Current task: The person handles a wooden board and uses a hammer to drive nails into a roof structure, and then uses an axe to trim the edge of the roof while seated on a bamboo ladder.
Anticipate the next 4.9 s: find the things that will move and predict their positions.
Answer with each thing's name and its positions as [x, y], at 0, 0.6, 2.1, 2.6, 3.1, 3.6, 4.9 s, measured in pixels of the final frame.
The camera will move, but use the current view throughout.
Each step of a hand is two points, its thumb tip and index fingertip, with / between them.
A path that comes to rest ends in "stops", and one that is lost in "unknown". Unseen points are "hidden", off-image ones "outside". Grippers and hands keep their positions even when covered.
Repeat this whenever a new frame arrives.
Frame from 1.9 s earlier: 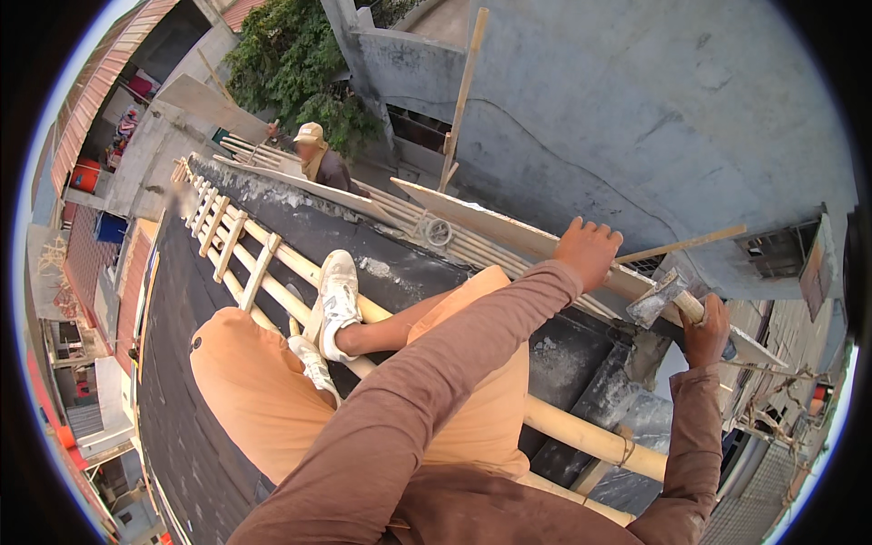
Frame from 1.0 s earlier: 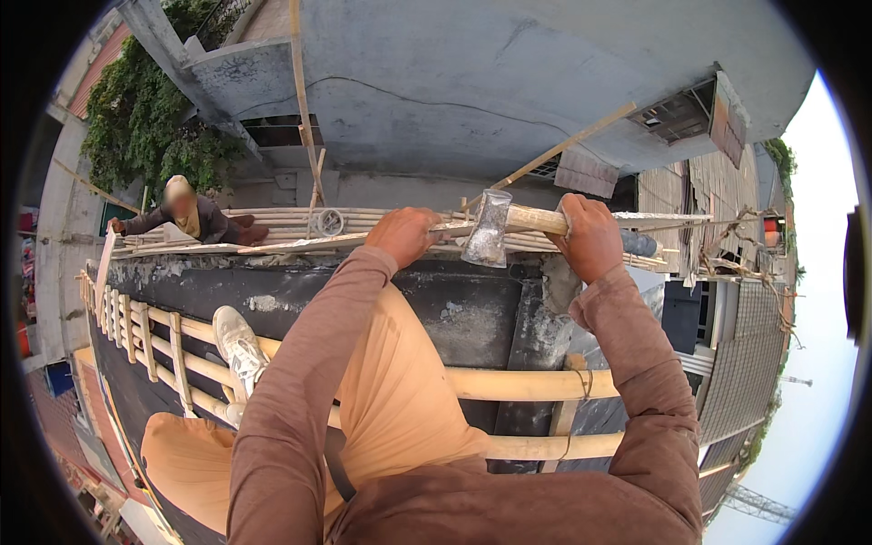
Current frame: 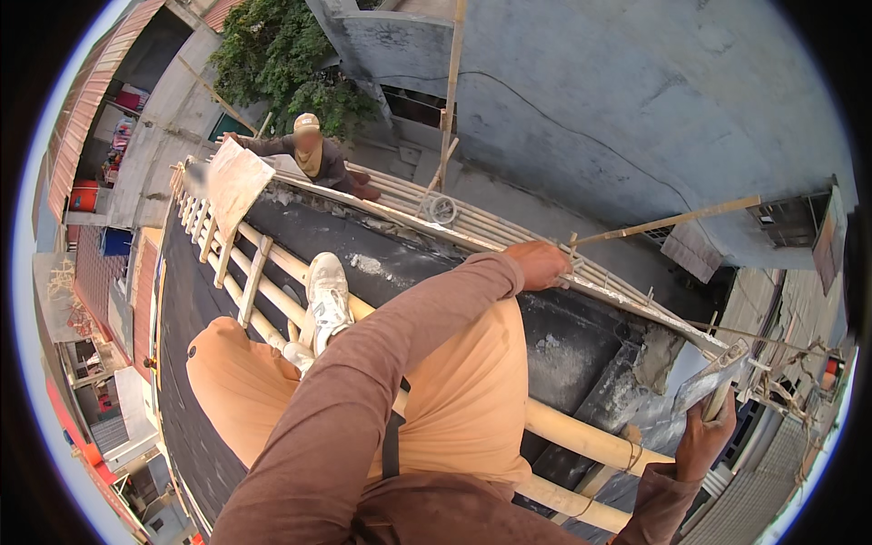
hatchet with wooden handle: [714, 391] [704, 388] [641, 237] [606, 239] [595, 241] [598, 249] [607, 243]
long pale wooden board: [511, 258] [499, 252] [521, 261] [522, 261] [468, 245] [477, 245] [523, 260]
left hand: [563, 286]/[562, 275] [553, 282]/[552, 270] [546, 288]/[544, 276] stops
right hand: [695, 400]/[704, 391] [684, 398]/[694, 393] [657, 248]/[667, 248] [604, 266]/[628, 264] [603, 256]/[619, 248] [610, 265]/[623, 258] [625, 254]/[635, 246]

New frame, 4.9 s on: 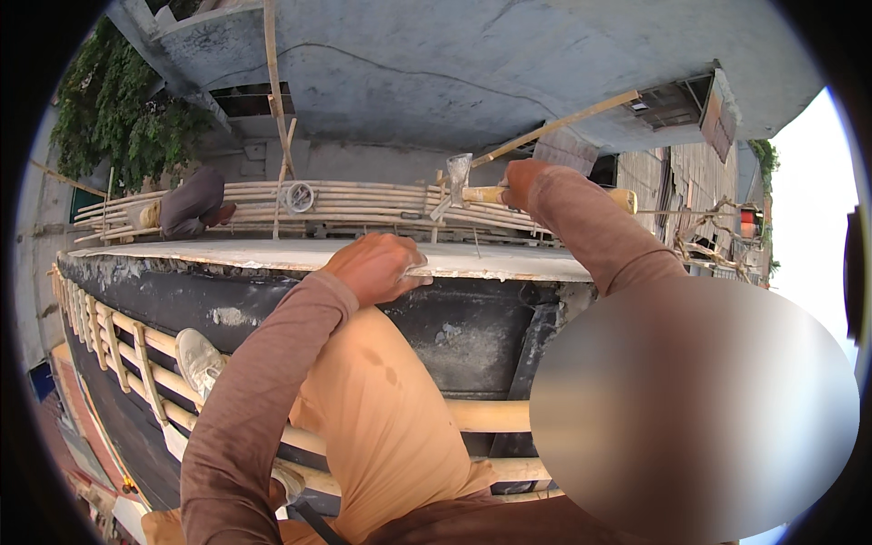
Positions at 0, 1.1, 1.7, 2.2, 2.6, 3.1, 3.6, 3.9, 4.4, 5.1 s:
hatchet with wooden handle: [480, 193] [483, 217] [488, 184] [485, 213] [492, 156] [493, 220] [480, 177] [487, 175] [484, 187] [487, 212]
long pale wooden board: [381, 258] [376, 258] [378, 256] [377, 257] [377, 256] [375, 256] [374, 256] [374, 256] [320, 257] [296, 256]
left hand: [424, 281]/[418, 264] [424, 280]/[417, 266] [424, 281]/[415, 266] [423, 279]/[417, 263] [422, 281]/[416, 265] [422, 282]/[415, 264] [423, 283]/[415, 264] [425, 283]/[417, 265] [431, 284]/[423, 267] [357, 270]/[346, 236]
right hand: [505, 200]/[514, 185] [511, 214]/[519, 200] [509, 209]/[518, 191] [519, 209]/[524, 201] [509, 183]/[517, 167] [514, 201]/[518, 188] [505, 205]/[512, 183] [512, 208]/[516, 190] [513, 243]/[531, 207] [529, 281]/[538, 238]

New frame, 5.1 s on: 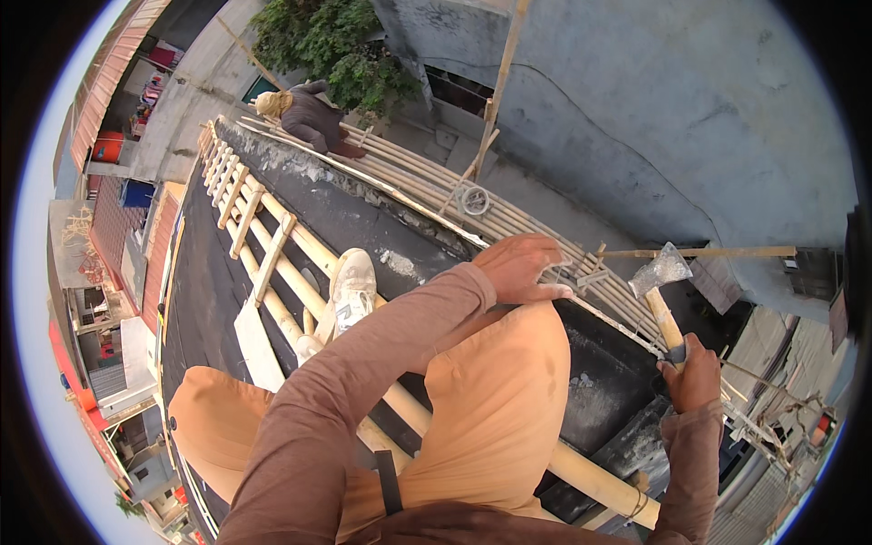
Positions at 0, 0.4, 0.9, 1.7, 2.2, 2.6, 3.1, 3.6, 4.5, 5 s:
hatchet with wooden handle: [662, 302] [660, 299] [678, 310] [678, 327] [686, 306] [596, 245] [580, 259] [586, 239] [599, 237] [613, 203]
long pale wooden board: [497, 252] [485, 243] [457, 232] [449, 220] [466, 234] [465, 235] [464, 233] [467, 237] [448, 226] [464, 234]
left hand: [559, 293]/[560, 263] [374, 219]/[376, 197] [402, 204]/[409, 192] [392, 204]/[398, 195] stops
right hand: [663, 372]/[686, 343] [661, 366]/[685, 341] [669, 374]/[697, 351] [665, 390]/[690, 373] [679, 354]/[700, 347] [618, 271]/[626, 251] [596, 279]/[601, 261] [602, 263]/[607, 243] [621, 270]/[635, 260] [618, 256]/[632, 252]

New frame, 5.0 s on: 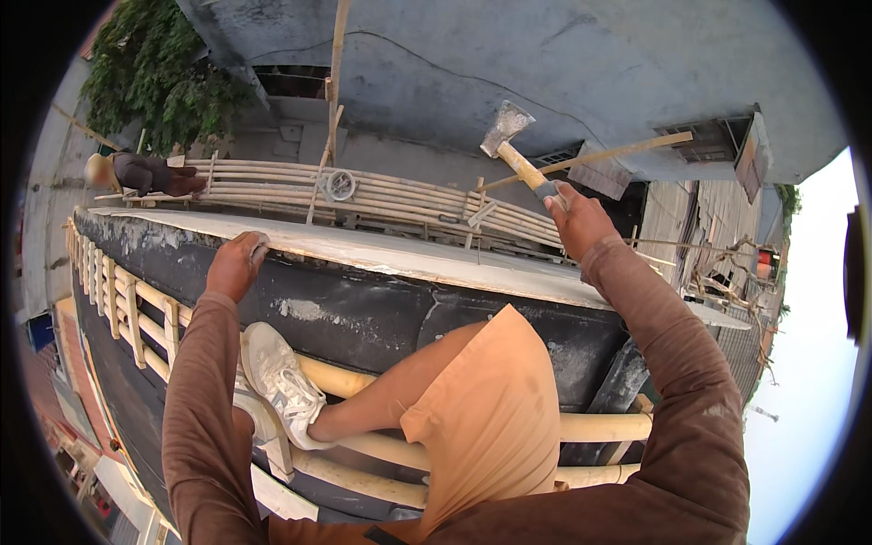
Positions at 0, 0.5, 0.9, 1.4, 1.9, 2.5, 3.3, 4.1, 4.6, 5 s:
hatchet with wooden handle: [518, 158] [527, 175] [508, 181] [518, 168] [496, 242] [513, 156] [507, 191] [492, 237] [506, 201] [497, 219]
long pale wooden board: [361, 255] [366, 257] [370, 256] [370, 256] [373, 258] [372, 254] [375, 255] [358, 258] [300, 265] [357, 252]
right hand: [543, 215]/[552, 203] [555, 208]/[565, 197] [541, 222]/[549, 209] [543, 222]/[550, 209] [528, 254]/[536, 235] [537, 205]/[546, 192] [538, 219]/[546, 209] [529, 245]/[539, 231] [538, 227]/[548, 212] [530, 247]/[541, 234]

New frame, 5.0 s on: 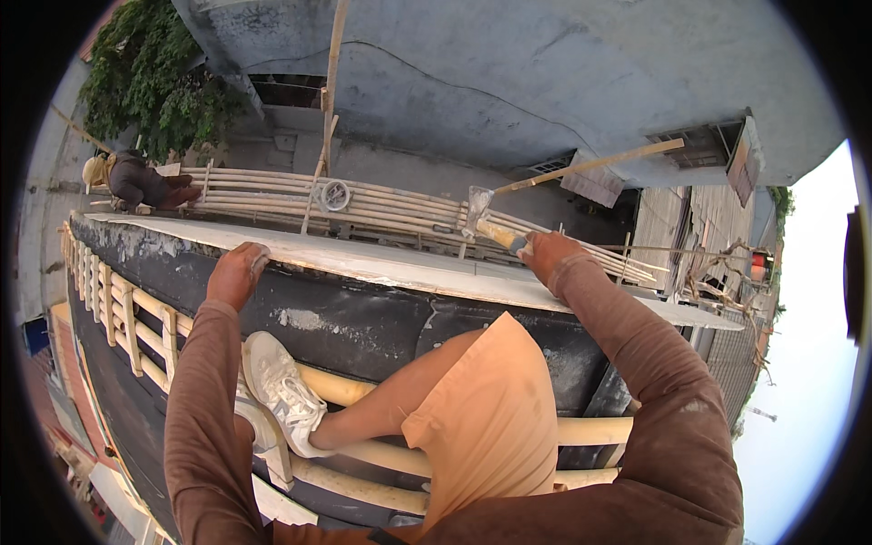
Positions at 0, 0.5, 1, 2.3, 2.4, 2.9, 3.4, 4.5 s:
hatchet with wooden handle: [490, 229] [505, 204] [565, 244] [368, 539] outside outside outside hidden
long pale wooden board: [358, 266] [353, 245] [185, 519] stops
left hand: [264, 262]/[263, 254] [262, 266]/[262, 251] [245, 325]/[239, 297] outside outside/[426, 544] unknown
right hand: [523, 257]/[534, 243] [546, 255]/[554, 235] [565, 344]/[575, 331] [478, 529]/[443, 495] [499, 492]/[487, 438] [444, 433]/[436, 413] [355, 424]/[348, 412] [321, 407]/[318, 404]

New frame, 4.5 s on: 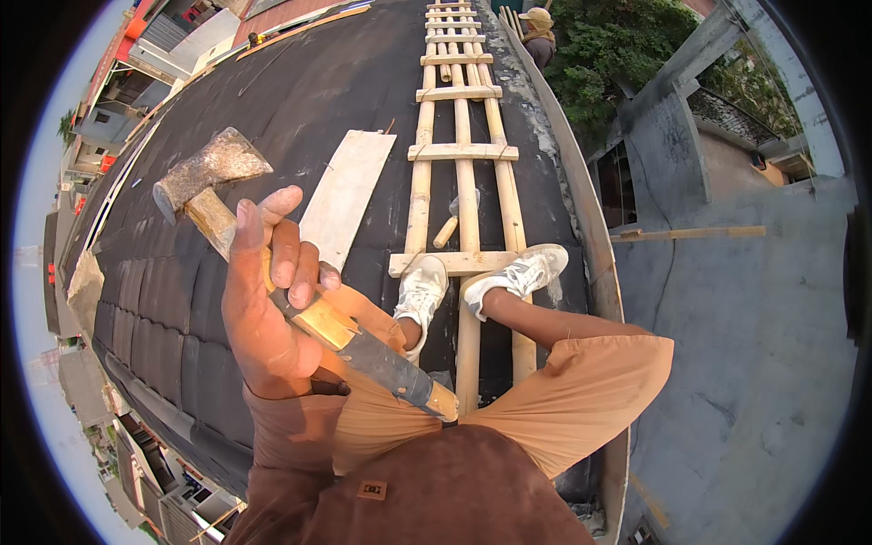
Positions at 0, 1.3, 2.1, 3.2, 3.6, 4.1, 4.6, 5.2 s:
hatchet with wooden handle: [259, 259] [490, 227] hidden outside [631, 27] outside hidden [318, 188]
short plywood piece with nails: [342, 200] [327, 224] [330, 214] outside outside outside [279, 145] [246, 183]
left hand: [232, 215]/[297, 197] [309, 286]/[303, 307] [301, 252]/[312, 253] [222, 209]/[257, 159] [339, 220]/[345, 206] [120, 116]/[208, 49] [234, 197]/[268, 162] [234, 217]/[255, 180]
right hand: [479, 307]/[476, 302] [506, 279]/[511, 269] unknown

